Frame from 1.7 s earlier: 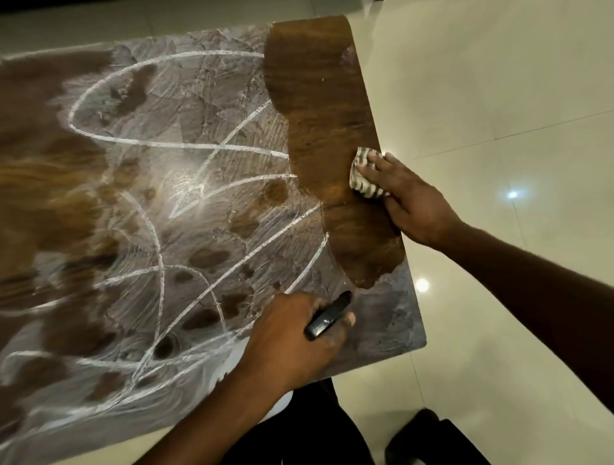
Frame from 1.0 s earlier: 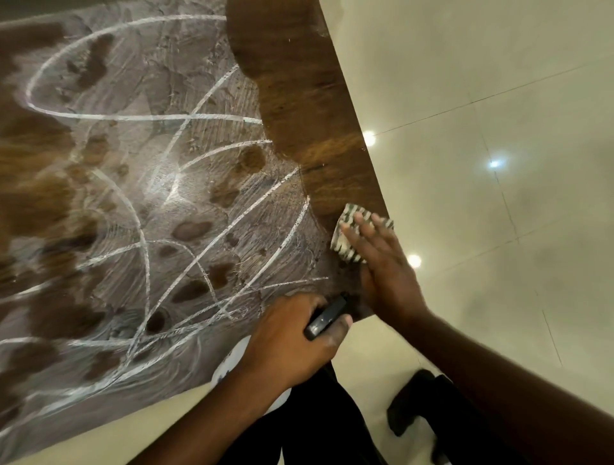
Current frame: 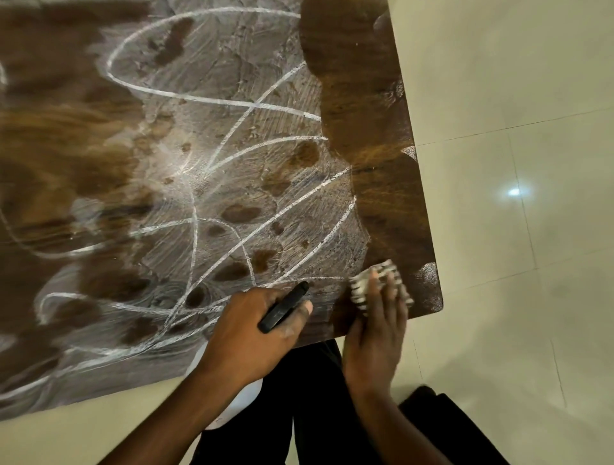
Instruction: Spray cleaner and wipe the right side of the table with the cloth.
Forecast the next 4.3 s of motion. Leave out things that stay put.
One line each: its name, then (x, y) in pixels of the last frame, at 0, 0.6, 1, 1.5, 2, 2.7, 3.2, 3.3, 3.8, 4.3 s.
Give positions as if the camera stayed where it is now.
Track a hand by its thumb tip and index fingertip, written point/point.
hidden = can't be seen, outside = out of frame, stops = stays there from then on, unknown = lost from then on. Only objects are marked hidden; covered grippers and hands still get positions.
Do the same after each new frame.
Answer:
green and white checked cloth: (378, 287) (356, 238) (337, 245) (298, 270) (267, 208) (266, 235) (294, 70) (246, 127) (311, 2) outside
white spray bottle with black nozzle: (272, 318) (254, 319) (246, 293) (236, 263) (227, 230) (220, 170) (211, 148) (200, 136) (181, 107) (183, 83)
left hand: (307, 300)/(271, 329) (294, 299)/(261, 326) (288, 269)/(263, 299) (281, 238)/(255, 268) (272, 201)/(261, 231) (262, 137)/(253, 175) (247, 116)/(235, 156) (240, 106)/(234, 139) (220, 70)/(210, 112) (222, 46)/(211, 97)
right hand: (354, 322)/(363, 280) (341, 276)/(342, 234) (360, 257)/(340, 230) (319, 285)/(290, 268) (274, 260)/(250, 230) (282, 237)/(247, 222) (280, 120)/(270, 69) (249, 182)/(219, 153) (298, 46)/(298, 5) (339, 9)/outside

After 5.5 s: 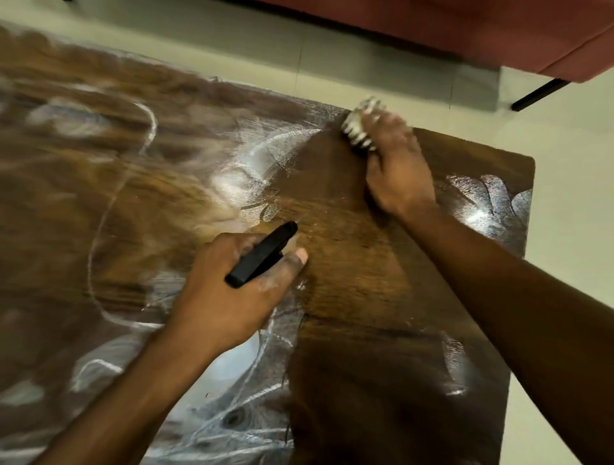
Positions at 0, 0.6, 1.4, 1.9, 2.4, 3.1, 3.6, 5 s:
green and white checked cloth: (366, 124) (368, 123) (271, 302) (338, 316) (344, 446) outside (254, 402) (218, 355)
white spray bottle with black nozzle: (247, 269) (216, 296) (193, 382) outside outside outside outside outside
left hand: (301, 251)/(268, 287) (272, 281)/(246, 303) (254, 361)/(197, 401) outside outside outside outside outside
right hand: (376, 154)/(369, 109) (371, 154)/(370, 110) (281, 346)/(258, 308) (320, 362)/(320, 314) outside/(348, 435) outside/(330, 457) (272, 444)/(251, 397) (237, 388)/(215, 349)

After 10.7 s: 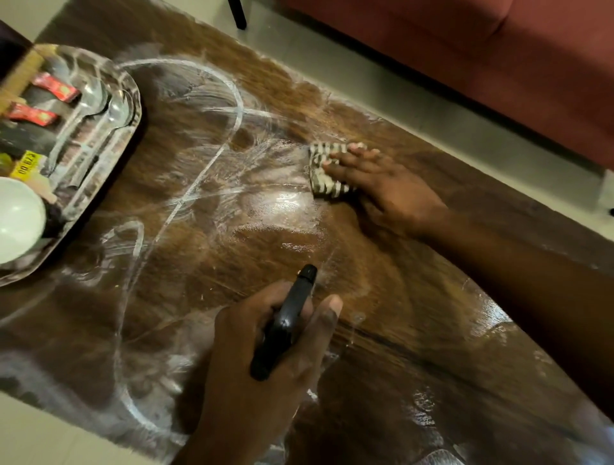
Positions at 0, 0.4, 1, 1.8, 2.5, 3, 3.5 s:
green and white checked cloth: (331, 169) (305, 212) (380, 260) (281, 419) (224, 442) (346, 384) (283, 341)
white spray bottle with black nozzle: hidden hidden (224, 457) outside outside outside outside
right hand: (360, 175)/(340, 143) (315, 260)/(288, 226) (363, 304)/(367, 259) outside/(268, 439) outside/(193, 458) (314, 420)/(338, 380) (301, 393)/(288, 344)

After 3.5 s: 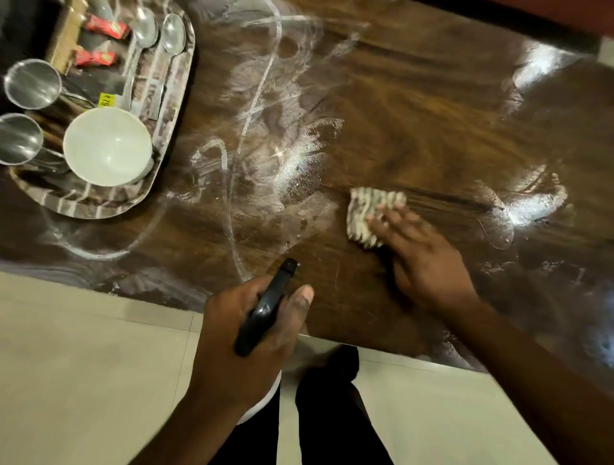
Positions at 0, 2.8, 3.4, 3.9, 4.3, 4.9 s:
green and white checked cloth: (371, 215) outside outside (216, 182) (247, 71) (223, 148)
white spray bottle with black nozzle: (254, 330) hidden (198, 117) (153, 192) (131, 268) (95, 333)
right hand: (398, 251)/(377, 216) (324, 12)/outside (270, 15)/outside (259, 206)/(232, 195) (249, 125)/(235, 88) (246, 181)/(229, 151)

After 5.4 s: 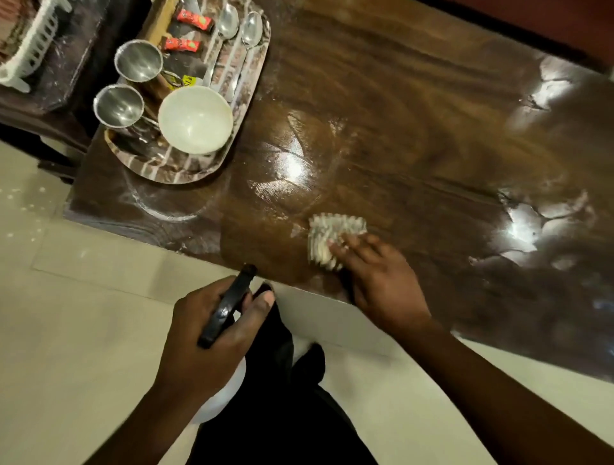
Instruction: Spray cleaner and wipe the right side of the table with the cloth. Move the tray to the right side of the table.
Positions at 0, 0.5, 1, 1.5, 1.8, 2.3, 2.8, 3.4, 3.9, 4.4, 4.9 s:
green and white checked cloth: (333, 240) (259, 255) (548, 322) (317, 278) (286, 303) (227, 303) (236, 224) (251, 225) stops
white spray bottle with black nozzle: (217, 324) (234, 358) (268, 347) (203, 354) (27, 414) outside outside (62, 202) stops
patterned oval serving tray: (189, 82) (189, 82) (189, 82) (189, 82) (189, 82) (189, 82) (189, 82) (189, 82) (189, 82) (194, 81) (176, 26)
left hand: (267, 293)/(243, 322) (295, 331)/(279, 334) (323, 318)/(309, 332) (221, 305)/(232, 289) outside/(67, 312) unknown
right hand: (356, 273)/(337, 241) (289, 305)/(268, 270) (527, 343)/(544, 318) (317, 311)/(315, 277) (302, 312)/(293, 283) (223, 301)/(227, 274) (243, 225)/(241, 211) (266, 162)/(283, 174) outside (248, 6)/(243, 4) outside

